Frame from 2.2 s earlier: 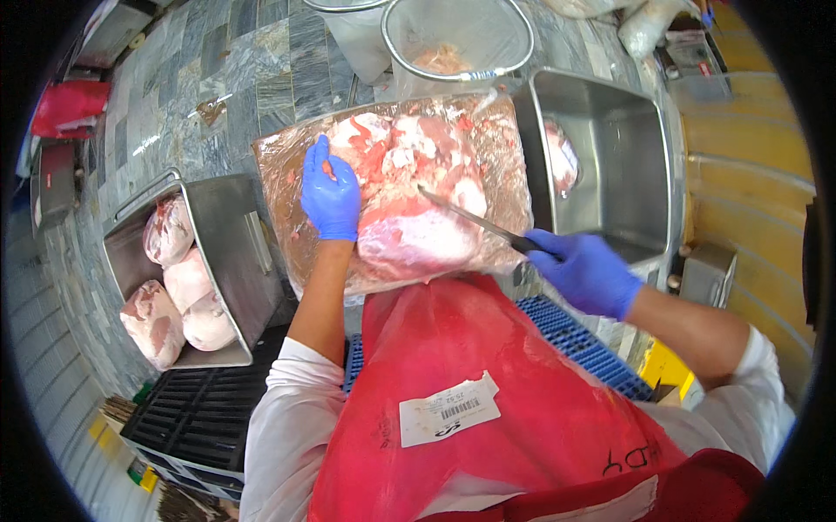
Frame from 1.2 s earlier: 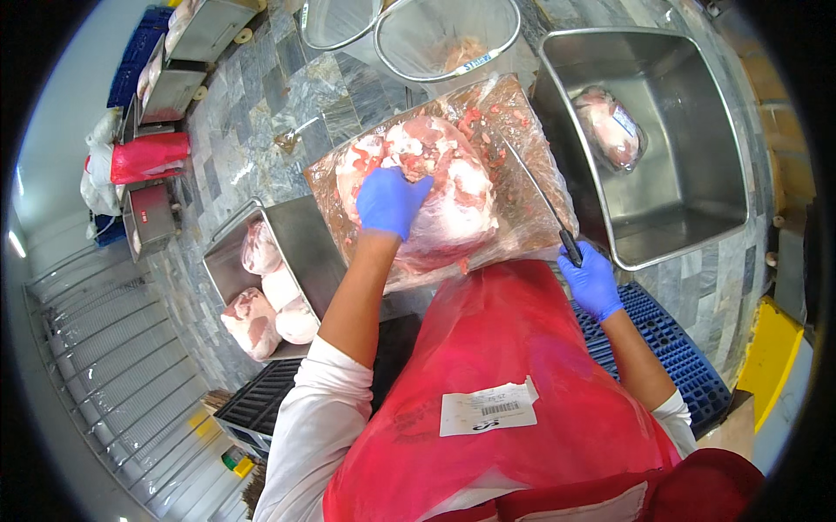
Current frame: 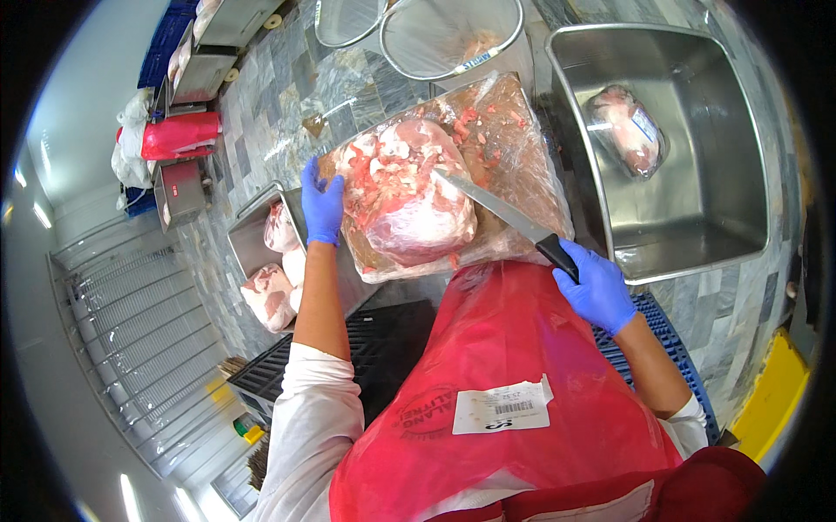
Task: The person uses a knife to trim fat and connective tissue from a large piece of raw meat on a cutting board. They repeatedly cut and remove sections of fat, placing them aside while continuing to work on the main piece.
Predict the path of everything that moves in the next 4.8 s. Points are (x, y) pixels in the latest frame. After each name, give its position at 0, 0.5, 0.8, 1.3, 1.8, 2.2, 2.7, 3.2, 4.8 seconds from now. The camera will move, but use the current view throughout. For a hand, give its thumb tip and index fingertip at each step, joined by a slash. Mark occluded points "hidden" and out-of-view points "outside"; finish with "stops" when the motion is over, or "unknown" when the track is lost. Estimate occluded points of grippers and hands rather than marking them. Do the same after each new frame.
long knife with black handle: (512, 217) (451, 174) (435, 161) (465, 215) (477, 219) (458, 196) (415, 180) (428, 204) (399, 185)
left hand: (341, 176)/(315, 160) (376, 177)/(349, 165) (379, 178)/(355, 165) (375, 180)/(353, 169) (368, 177)/(356, 166) (368, 173)/(359, 160) (370, 173)/(361, 161) (372, 171)/(360, 162) (374, 162)/(368, 149)
right hand: (556, 274)/(562, 239) (516, 179)/(502, 163) (482, 146)/(489, 147) (498, 257)/(497, 224) (521, 272)/(518, 238) (521, 214)/(515, 193) (443, 172)/(456, 162) (457, 241)/(463, 211) (416, 173)/(428, 156)

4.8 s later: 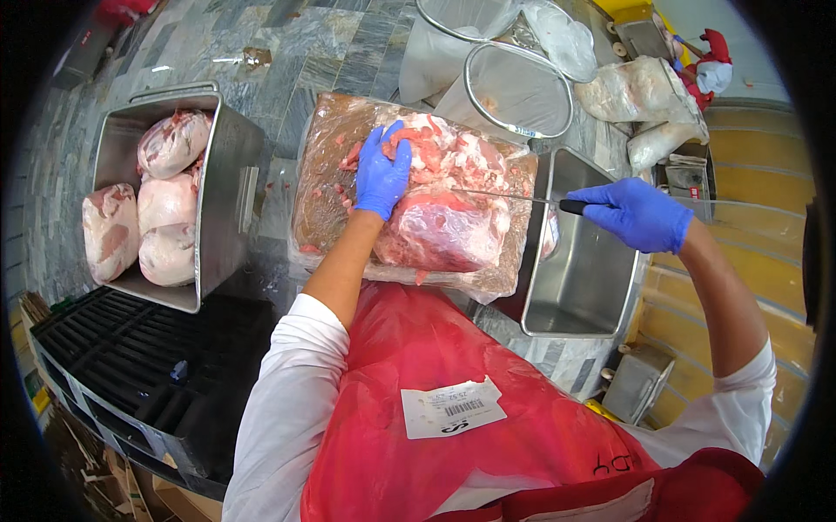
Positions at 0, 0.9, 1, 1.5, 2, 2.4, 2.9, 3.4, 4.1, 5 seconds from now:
long knife with black handle: (520, 198) (503, 198) (500, 210) (480, 234) (476, 256) (487, 269) (533, 232) (519, 214) (493, 252) (529, 234)
left hand: (407, 143)/(396, 125) (428, 143)/(426, 121) (426, 141)/(423, 119) (414, 136)/(405, 114) (420, 188)/(429, 180) (372, 127)/(366, 109) (416, 147)/(399, 122) (433, 148)/(414, 126) (416, 145)/(407, 126) (390, 138)/(387, 125)
right hand: (588, 213)/(571, 200) (554, 219)/(549, 210) (549, 247)/(545, 229) (504, 284)/(508, 258) (502, 314)/(503, 291) (514, 328)/(520, 300) (587, 265)/(573, 252) (574, 243)/(568, 244) (503, 303)/(516, 273) (579, 269)/(568, 252)

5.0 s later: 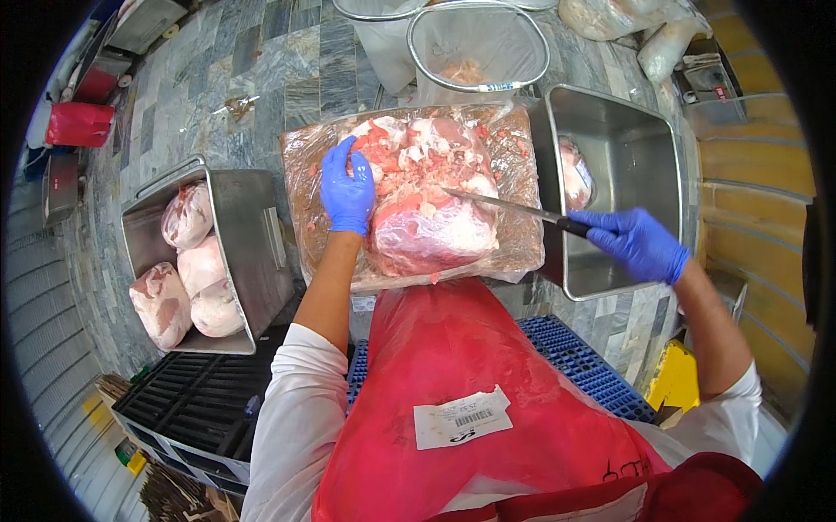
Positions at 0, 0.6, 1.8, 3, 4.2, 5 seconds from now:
long knife with black handle: (522, 209) (505, 190) (499, 240) (500, 192) (467, 217) (445, 203)
left hand: (354, 153)/(349, 140) (369, 160)/(353, 144) (397, 173)/(367, 153) (390, 179)/(358, 163) (396, 200)/(356, 182) (416, 230)/(393, 186)
right hand: (591, 237)/(576, 217) (588, 216)/(572, 194) (533, 305)/(527, 262) (584, 225)/(571, 195) (529, 295)/(519, 241) (509, 286)/(479, 216)

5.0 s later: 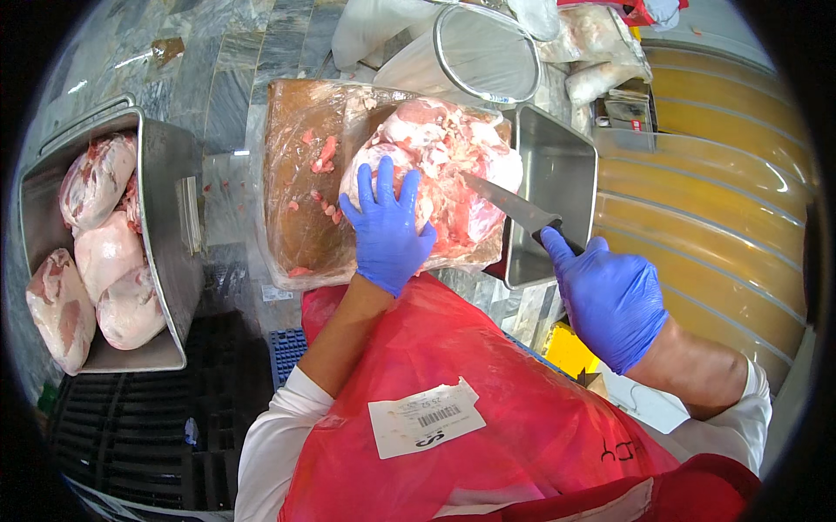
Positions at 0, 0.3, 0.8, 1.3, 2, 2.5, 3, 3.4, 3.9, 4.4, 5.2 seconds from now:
long knife with black handle: (522, 213) (521, 208) (492, 195) (496, 216) (495, 219) (499, 214) (503, 218) (525, 215) (529, 202) (516, 215) (529, 215)
left hand: (424, 223)/(413, 175) (422, 224)/(406, 179) (409, 221)/(379, 185) (428, 161)/(443, 136) (405, 159)/(408, 140) (413, 163)/(405, 164) (412, 137)/(408, 137) (394, 201)/(365, 165) (416, 210)/(378, 170) (415, 212)/(368, 169) (418, 198)/(399, 169)
right hand: (582, 284)/(558, 231) (570, 269)/(555, 231) (515, 261)/(522, 232) (517, 270)/(526, 243) (507, 267)/(512, 247) (512, 262)/(516, 242) (517, 266)/(519, 247) (558, 267)/(561, 241) (580, 239)/(568, 210) (542, 261)/(545, 232) (580, 245)/(571, 223)

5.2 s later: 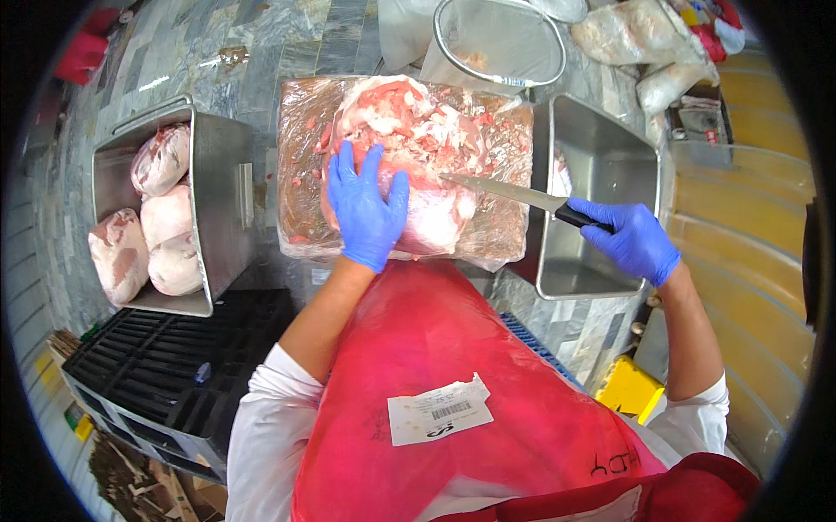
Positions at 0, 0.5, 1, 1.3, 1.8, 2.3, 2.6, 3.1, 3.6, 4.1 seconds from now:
long knife with black handle: (522, 194) (516, 216) (470, 231) (492, 231) (476, 228) (464, 217) (472, 219) (524, 208) (484, 228) (494, 220)
large piece of raw meat: (405, 166) (411, 163) (409, 164) (411, 162) (410, 160) (412, 159) (409, 158) (407, 155) (406, 151) (400, 149)
left hand: (396, 174)/(372, 146) (367, 172)/(361, 149) (361, 168)/(358, 147) (360, 157)/(359, 138) (361, 159)/(357, 139) (373, 164)/(358, 145) (373, 169)/(356, 150) (370, 162)/(357, 145) (376, 165)/(358, 146) (371, 166)/(351, 149)
right hand: (589, 234)/(577, 206) (561, 263)/(552, 235) (499, 280)/(498, 246) (517, 282)/(507, 260) (519, 278)/(508, 257) (490, 277)/(497, 245) (494, 286)/(500, 255) (566, 240)/(555, 222) (510, 281)/(510, 253) (517, 278)/(513, 251)

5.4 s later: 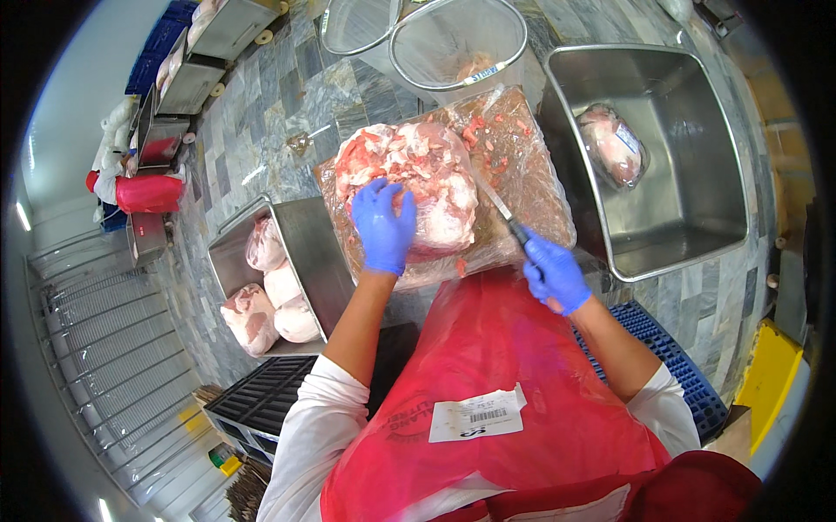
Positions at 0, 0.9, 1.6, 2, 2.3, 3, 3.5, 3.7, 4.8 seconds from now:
long knife with black handle: (499, 205) (540, 226) (498, 222) (491, 187) (481, 181) (474, 229) (494, 198) (479, 177) (467, 227)
left hand: (413, 196)/(394, 186) (403, 154)/(388, 161) (374, 207)/(368, 211) (363, 187)/(336, 185) (367, 193)/(343, 187) (364, 201)/(337, 194) (370, 200)/(341, 192) (374, 199)/(343, 190) (380, 189)/(348, 183)
right hand: (528, 246)/(517, 230) (561, 271)/(563, 244) (545, 269)/(535, 239) (548, 192)/(533, 184) (535, 175)/(526, 174) (515, 276)/(510, 242) (550, 199)/(538, 208) (524, 165)/(520, 176) (500, 272)/(501, 248)

